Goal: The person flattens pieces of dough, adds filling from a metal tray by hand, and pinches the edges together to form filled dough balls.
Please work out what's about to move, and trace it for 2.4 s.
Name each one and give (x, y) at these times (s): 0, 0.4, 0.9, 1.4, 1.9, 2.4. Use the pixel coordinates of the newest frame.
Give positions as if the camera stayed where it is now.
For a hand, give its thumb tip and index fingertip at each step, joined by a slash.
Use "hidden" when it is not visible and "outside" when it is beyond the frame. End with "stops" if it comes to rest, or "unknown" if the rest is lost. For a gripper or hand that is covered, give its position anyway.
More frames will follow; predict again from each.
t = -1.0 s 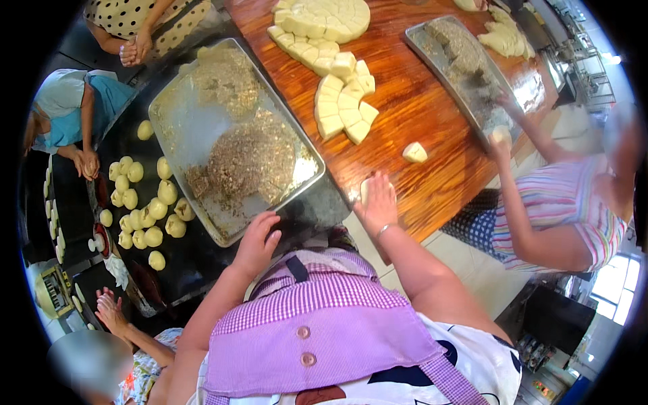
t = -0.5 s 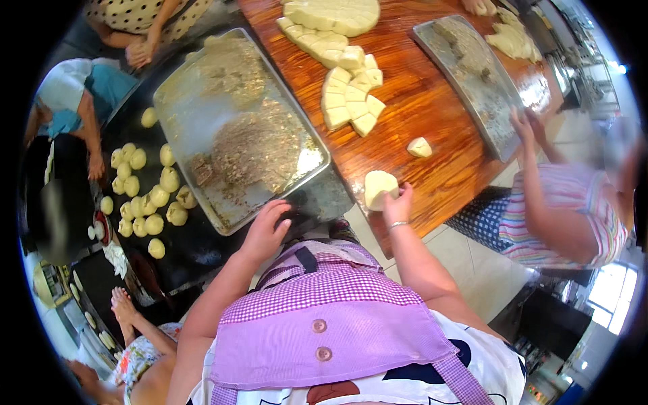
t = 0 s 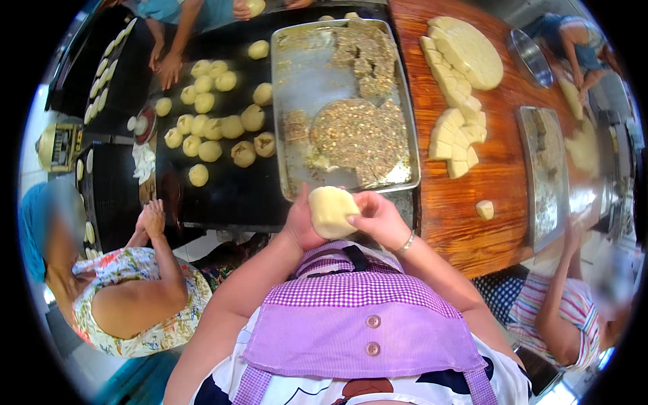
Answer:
flattened dough piece: (333, 212) (277, 219) (258, 218) (268, 193) (302, 181) (312, 180)
lump of brown filling: (322, 154) (322, 154) (299, 153) (296, 155) (294, 179) (319, 185)
left hand: (303, 182)/(342, 188) (248, 204)/(279, 196) (234, 208)/(259, 197) (239, 182)/(265, 172) (279, 162)/(303, 155) (309, 172)/(315, 165)
right hand: (352, 213)/(355, 201) (307, 159)/(319, 135) (304, 165)/(310, 133) (301, 167)/(299, 142) (310, 168)/(316, 126) (325, 165)/(313, 163)

